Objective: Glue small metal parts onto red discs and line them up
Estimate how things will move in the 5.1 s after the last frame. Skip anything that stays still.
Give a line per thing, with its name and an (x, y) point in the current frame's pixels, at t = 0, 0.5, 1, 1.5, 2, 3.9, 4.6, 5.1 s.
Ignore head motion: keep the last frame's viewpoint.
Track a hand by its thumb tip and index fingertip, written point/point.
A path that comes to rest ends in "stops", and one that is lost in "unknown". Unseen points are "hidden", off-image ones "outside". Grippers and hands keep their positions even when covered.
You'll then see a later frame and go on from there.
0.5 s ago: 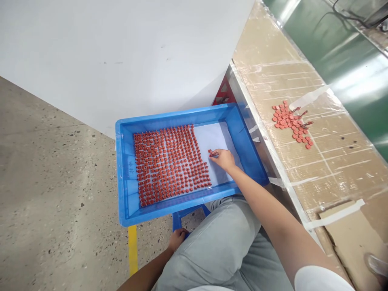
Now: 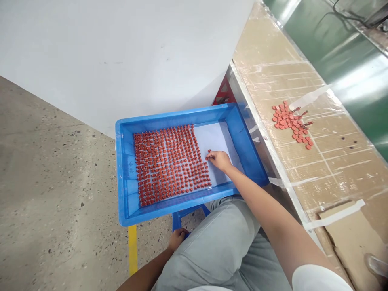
red disc with metal part attached: (209, 158) (209, 158) (207, 157) (206, 158) (218, 155) (208, 156) (207, 156) (203, 156)

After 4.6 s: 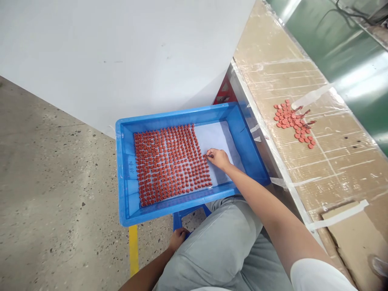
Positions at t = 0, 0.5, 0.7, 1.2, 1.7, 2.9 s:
right hand: (208, 158)/(207, 156) (211, 157)/(210, 156) (212, 156)/(214, 153) (208, 152)/(207, 148) (207, 152)/(207, 147) (208, 153)/(203, 148)

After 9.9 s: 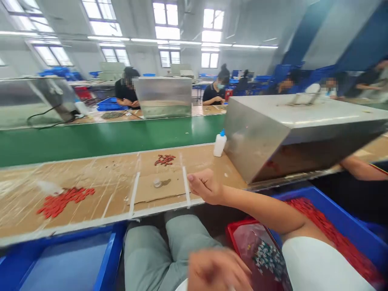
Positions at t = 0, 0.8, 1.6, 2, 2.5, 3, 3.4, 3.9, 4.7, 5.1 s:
handful of red discs: hidden (137, 195) (139, 200) (142, 201) (140, 203) (139, 202) (141, 203) (137, 205) (130, 211) (112, 220)
right hand: (190, 177)/(201, 192) (145, 184)/(135, 181) (144, 194)/(142, 193) (152, 187)/(150, 187) (150, 199)/(149, 194) (151, 198)/(150, 192) (149, 202)/(143, 200) (145, 200)/(143, 198) (135, 206)/(133, 206) (112, 198)/(112, 198)

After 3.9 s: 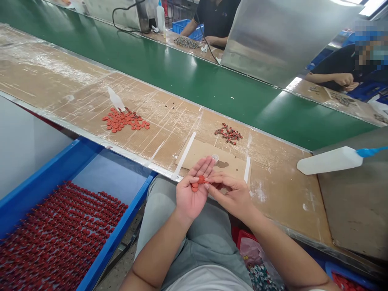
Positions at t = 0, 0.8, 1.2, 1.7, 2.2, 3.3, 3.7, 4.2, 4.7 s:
handful of red discs: (196, 185) (184, 184) (161, 178) (138, 177) (149, 178) (187, 179) stops
single red disc: hidden hidden hidden (144, 125) (154, 154) (188, 162) stops
small red metal part: hidden hidden hidden hidden hidden (235, 142) (235, 142) (237, 149) (230, 152)
left hand: (200, 178)/(205, 159) (188, 175)/(193, 157) (161, 168)/(161, 159) (138, 170)/(133, 170) (150, 164)/(151, 157) (186, 165)/(185, 158) stops
right hand: (209, 187)/(206, 182) (192, 182)/(189, 180) (172, 156)/(171, 155) (145, 127)/(149, 129) (150, 153)/(155, 151) (236, 146)/(238, 142) (234, 144)/(233, 144) (235, 149)/(232, 150) (228, 154)/(225, 155)

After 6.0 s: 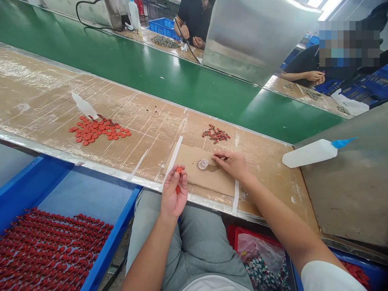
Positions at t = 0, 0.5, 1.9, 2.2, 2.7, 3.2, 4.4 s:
single red disc: (179, 170) (180, 171) (185, 173) (190, 177) (188, 177) (187, 177) (195, 179)
small red metal part: (216, 156) (209, 160) (213, 164) (201, 174) (195, 176) (192, 176) (201, 178)
left hand: (178, 174)/(176, 167) (179, 174)/(177, 168) (182, 176)/(182, 170) (187, 179)/(188, 174) (186, 179)/(186, 174) (184, 179)/(184, 174) (194, 181)/(193, 180)
right hand: (215, 158)/(214, 154) (209, 162)/(209, 158) (214, 166)/(216, 160) (203, 181)/(205, 172) (198, 182)/(200, 175) (195, 182)/(195, 175) (203, 183)/(203, 176)

